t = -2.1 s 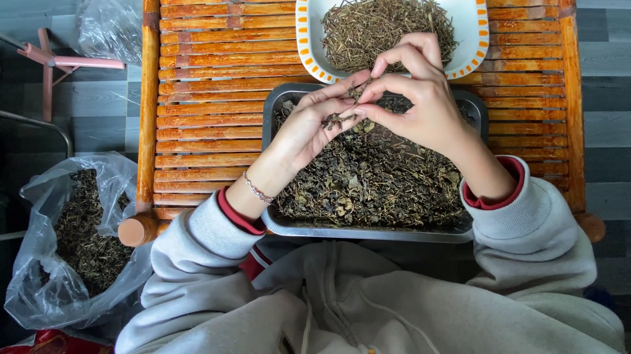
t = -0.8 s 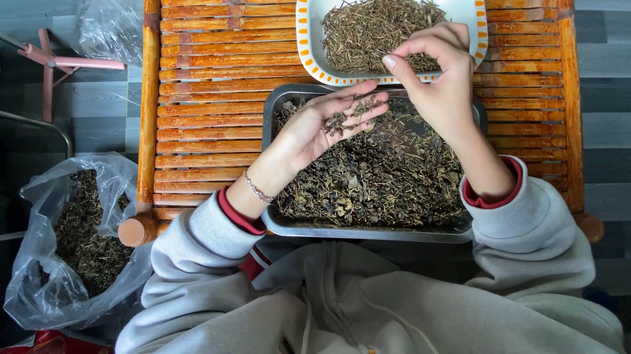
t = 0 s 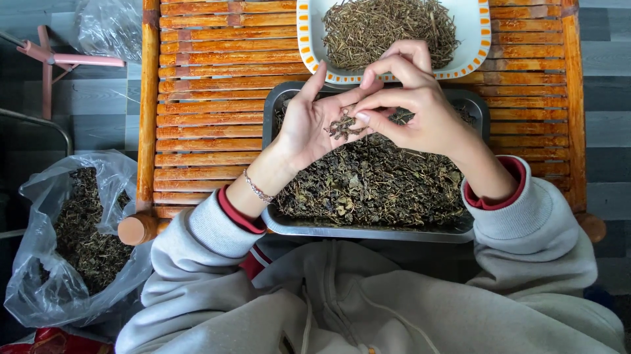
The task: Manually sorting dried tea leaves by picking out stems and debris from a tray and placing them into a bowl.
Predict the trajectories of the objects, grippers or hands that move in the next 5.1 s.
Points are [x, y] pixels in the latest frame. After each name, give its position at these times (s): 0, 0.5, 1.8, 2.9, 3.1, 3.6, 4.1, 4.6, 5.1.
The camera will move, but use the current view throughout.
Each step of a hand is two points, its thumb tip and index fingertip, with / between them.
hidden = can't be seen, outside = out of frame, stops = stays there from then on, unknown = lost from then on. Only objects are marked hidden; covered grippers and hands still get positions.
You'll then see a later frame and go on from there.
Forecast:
left hand: [324, 64]/[385, 85] [317, 62]/[387, 82] [310, 63]/[378, 73] [344, 77]/[388, 97] [363, 101]/[384, 94] [367, 113]/[382, 101] [338, 71]/[379, 73] [319, 62]/[380, 70] [310, 60]/[384, 72]
right hand: [356, 111]/[356, 108] [353, 116]/[353, 107] [358, 114]/[361, 111] [370, 95]/[369, 91] [373, 94]/[371, 87] [373, 96]/[372, 91] [401, 50]/[396, 34] [351, 130]/[351, 114] [354, 126]/[350, 107]

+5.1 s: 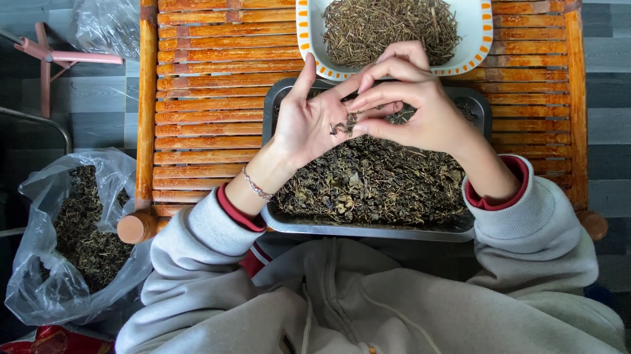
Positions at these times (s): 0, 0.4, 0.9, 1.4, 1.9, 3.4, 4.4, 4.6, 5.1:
clump of dried tea leaves: hidden hidden hidden hidden [366, 175] [341, 125] [341, 118] [340, 116] [344, 127]
left hand: [310, 56]/[385, 68] [305, 57]/[379, 67] [305, 57]/[381, 65] [344, 69]/[393, 66] [353, 116]/[387, 68] [355, 92]/[377, 100] [351, 91]/[366, 92] [349, 89]/[367, 90] [345, 82]/[377, 108]
right hand: [354, 124]/[351, 103] [361, 103]/[363, 98] [373, 95]/[371, 104] [359, 195]/[328, 148] [367, 183]/[350, 184] [356, 118]/[345, 107] [372, 94]/[361, 89] [368, 93]/[358, 92] [361, 108]/[357, 94]

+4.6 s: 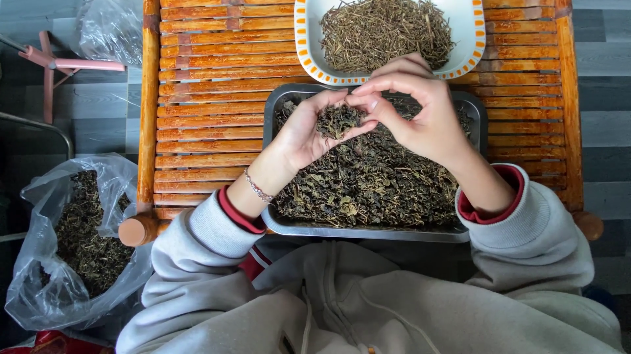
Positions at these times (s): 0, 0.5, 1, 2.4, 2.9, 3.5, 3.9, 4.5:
clump of dried tea leaves: [338, 119] [342, 130] [341, 130] [332, 124] [327, 128] stops
left hand: [346, 93]/[364, 94] [342, 86]/[374, 111] [349, 90]/[377, 115] [338, 90]/[356, 88] [342, 98]/[362, 97] [342, 97]/[362, 91] [341, 96]/[361, 91] [342, 93]/[349, 104]
right hand: [365, 97]/[355, 95] [359, 111]/[354, 98] [361, 106]/[363, 100] [341, 134]/[343, 121] [330, 133]/[330, 124] [328, 129]/[334, 121] [327, 126]/[331, 119] [333, 126]/[338, 126]

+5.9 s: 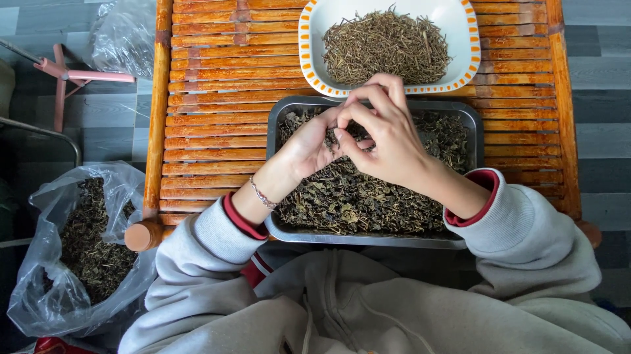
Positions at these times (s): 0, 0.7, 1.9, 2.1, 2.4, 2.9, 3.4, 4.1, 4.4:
clump of dried tea leaves: [333, 136] [344, 132] [344, 129] stops
left hand: [354, 94]/[362, 106] [347, 106]/[367, 104] [344, 99]/[371, 108] [340, 96]/[374, 108] [339, 95]/[372, 107] [338, 96]/[370, 105] [337, 97]/[368, 103] [340, 98]/[366, 101] [343, 96]/[363, 103]
right hand: [343, 129]/[344, 127] [357, 105]/[361, 102] [403, 50]/[397, 39] [400, 53]/[394, 43] [396, 56]/[391, 46] [391, 60]/[385, 52] [387, 63]/[381, 56] [374, 79]/[367, 74] [349, 131]/[348, 112]

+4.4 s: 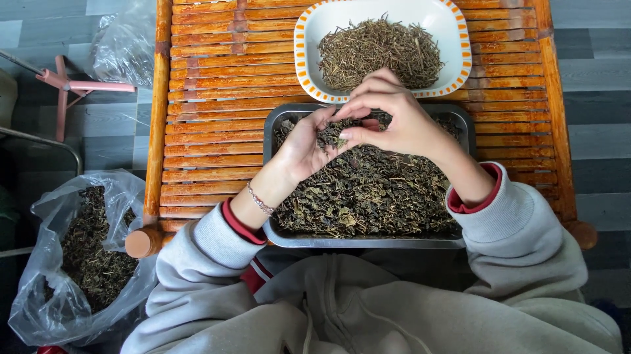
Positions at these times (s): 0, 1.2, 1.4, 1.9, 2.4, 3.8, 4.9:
clump of dried tea leaves: [335, 133] [338, 131] [336, 133] [343, 149] [343, 153] [342, 149] [341, 133]
left hand: [337, 102]/[357, 108] [328, 98]/[352, 97] [327, 96]/[358, 102] [330, 98]/[370, 118] [331, 97]/[373, 125] [328, 99]/[369, 131] [350, 114]/[364, 105]
right hand: [344, 135]/[342, 117] [354, 106]/[349, 106] [350, 118]/[339, 114] [340, 131]/[333, 125] [339, 138]/[333, 131] [341, 130]/[344, 129] [357, 98]/[364, 98]

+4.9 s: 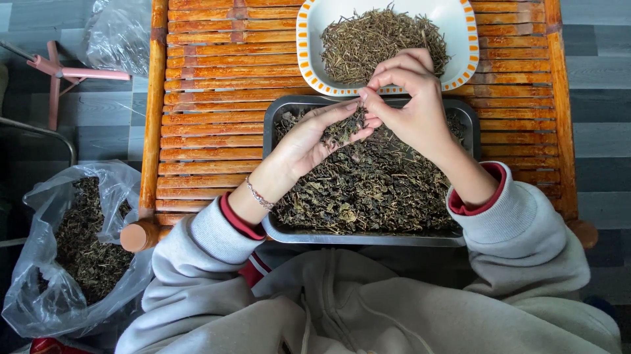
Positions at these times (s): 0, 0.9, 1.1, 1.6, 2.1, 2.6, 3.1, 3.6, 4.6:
left hand: [354, 109]/[368, 99] [349, 104]/[362, 99] [348, 103]/[363, 98] [345, 103]/[361, 93] [348, 103]/[361, 94] [345, 98]/[362, 97] [344, 96]/[362, 93] [340, 93]/[356, 98] [344, 103]/[359, 98]
right hand: [361, 91]/[369, 92] [358, 105]/[361, 99] [359, 101]/[362, 97] [359, 105]/[363, 99] [357, 102]/[362, 98] [362, 93]/[364, 91] [363, 91]/[365, 93] [359, 97]/[355, 92] [351, 109]/[357, 102]

